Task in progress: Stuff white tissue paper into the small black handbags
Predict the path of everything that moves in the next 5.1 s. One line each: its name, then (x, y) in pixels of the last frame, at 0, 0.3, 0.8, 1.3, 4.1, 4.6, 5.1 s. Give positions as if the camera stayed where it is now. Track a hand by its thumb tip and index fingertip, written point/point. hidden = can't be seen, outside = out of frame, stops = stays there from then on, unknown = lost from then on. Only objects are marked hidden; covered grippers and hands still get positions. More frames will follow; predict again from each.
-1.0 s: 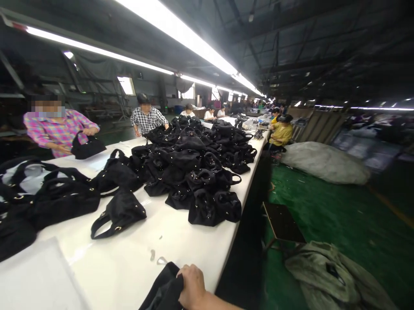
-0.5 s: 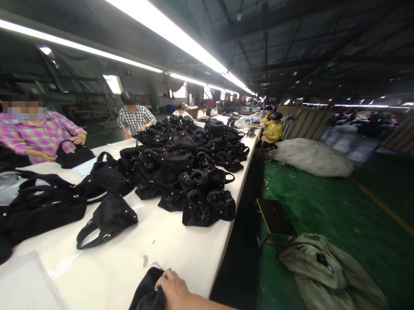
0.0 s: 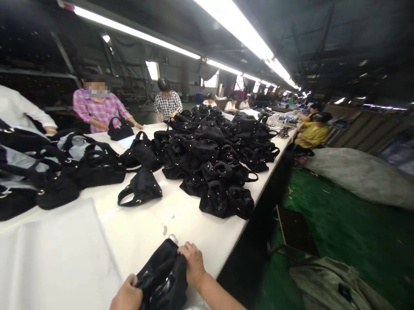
small black handbag: (163, 279) (156, 282) (158, 286) (159, 288) (175, 263) stops
white tissue paper sheet: (55, 258) (55, 258) (55, 258) (55, 258) hidden hidden outside
right hand: (179, 257)/(179, 254) (174, 260)/(171, 248) (176, 260)/(177, 257) (179, 265)/(178, 258) unknown

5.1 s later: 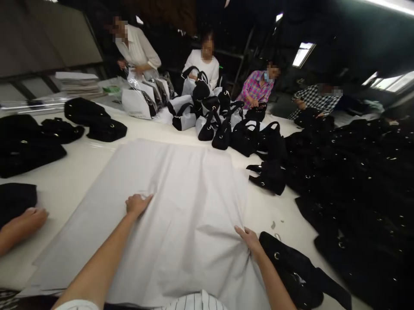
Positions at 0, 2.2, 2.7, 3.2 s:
small black handbag: (294, 274) (294, 274) (294, 274) outside
white tissue paper sheet: (181, 220) hidden outside outside

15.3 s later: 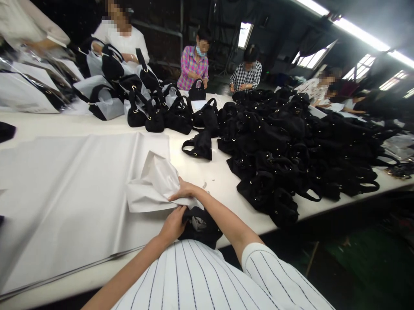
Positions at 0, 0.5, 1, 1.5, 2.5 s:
small black handbag: (199, 227) (196, 229) (199, 230) (195, 229) (195, 219)
white tissue paper sheet: (155, 185) (177, 190) (187, 196) (177, 196) (197, 205)
left hand: (184, 219)/(189, 211) (174, 217)/(176, 213) (182, 220)/(181, 211) (176, 213)/(176, 209) (177, 220)/(185, 209)
right hand: (171, 201)/(174, 183) (202, 207)/(201, 205) (197, 220)/(200, 213) (199, 218)/(191, 217) (193, 223)/(188, 220)

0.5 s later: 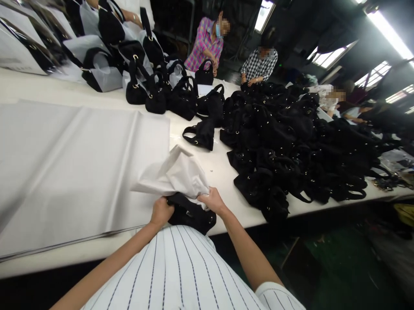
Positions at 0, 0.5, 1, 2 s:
small black handbag: (191, 215) (194, 217) (190, 215) (192, 207)
white tissue paper sheet: (176, 177) (186, 184) (175, 182) (194, 193)
left hand: (170, 202)/(171, 199) (177, 206)/(178, 197) (172, 199)/(172, 194) (174, 206)/(182, 196)
right hand: (199, 196)/(198, 194) (193, 208)/(197, 201) (195, 206)/(187, 204) (189, 210)/(184, 207)

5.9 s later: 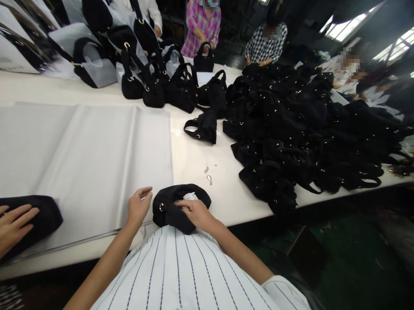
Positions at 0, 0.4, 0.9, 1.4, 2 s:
small black handbag: (180, 208) (183, 207) (182, 213) (185, 210) (188, 213)
white tissue paper sheet: (190, 198) (191, 202) (185, 211) (190, 204) (194, 202)
left hand: (155, 192)/(154, 188) (189, 207)/(194, 198) (177, 213)/(188, 207) (188, 199)/(189, 200) (197, 221)/(205, 213)
right hand: (186, 209)/(175, 211) (202, 222)/(188, 214) (200, 215)/(197, 215) (201, 221)/(199, 222) (205, 223)/(203, 224)

